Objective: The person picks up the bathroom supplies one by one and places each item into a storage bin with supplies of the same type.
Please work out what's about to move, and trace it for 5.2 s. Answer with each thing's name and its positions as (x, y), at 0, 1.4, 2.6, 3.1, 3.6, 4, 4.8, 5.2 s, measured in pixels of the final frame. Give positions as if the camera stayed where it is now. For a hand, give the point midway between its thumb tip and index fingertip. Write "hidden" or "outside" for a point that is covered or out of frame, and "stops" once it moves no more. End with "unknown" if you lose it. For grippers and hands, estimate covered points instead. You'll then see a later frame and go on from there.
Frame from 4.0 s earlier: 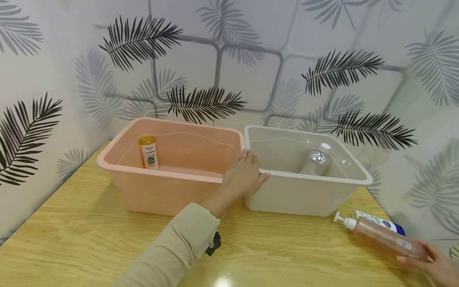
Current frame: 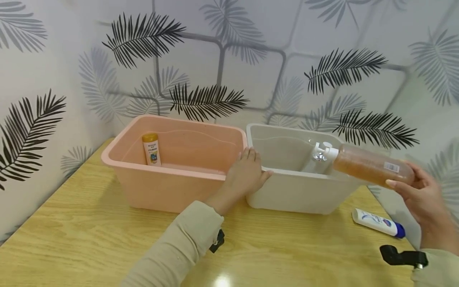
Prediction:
amber pump bottle: (368, 166) (305, 148) (284, 161) (284, 167) hidden hidden hidden hidden
right hand: (380, 168) (317, 145) (294, 158) (294, 163) (299, 163) (307, 151) (341, 158) (358, 168)

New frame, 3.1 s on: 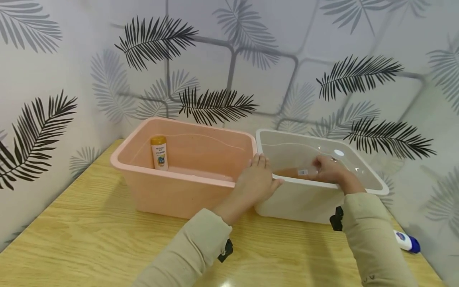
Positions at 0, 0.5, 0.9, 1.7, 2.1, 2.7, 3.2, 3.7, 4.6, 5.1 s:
right hand: (304, 170) (309, 170) (319, 158) (354, 166) (372, 177) (385, 190) (388, 203) (386, 212) (385, 226) unknown

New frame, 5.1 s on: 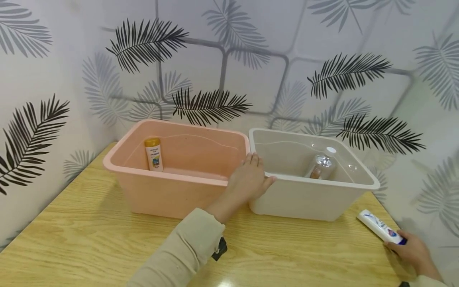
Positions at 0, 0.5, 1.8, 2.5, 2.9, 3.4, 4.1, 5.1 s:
white lotion bottle with blue cap: (381, 228) (382, 229) (396, 216) (408, 201) (414, 193) (419, 179) (391, 164) (346, 153)

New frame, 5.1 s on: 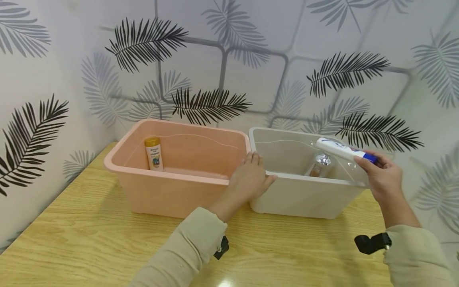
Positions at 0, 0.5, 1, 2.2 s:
white lotion bottle with blue cap: (346, 151) (328, 154) (324, 161) (317, 172)
right hand: (348, 152) (328, 151) (323, 158) (318, 168)

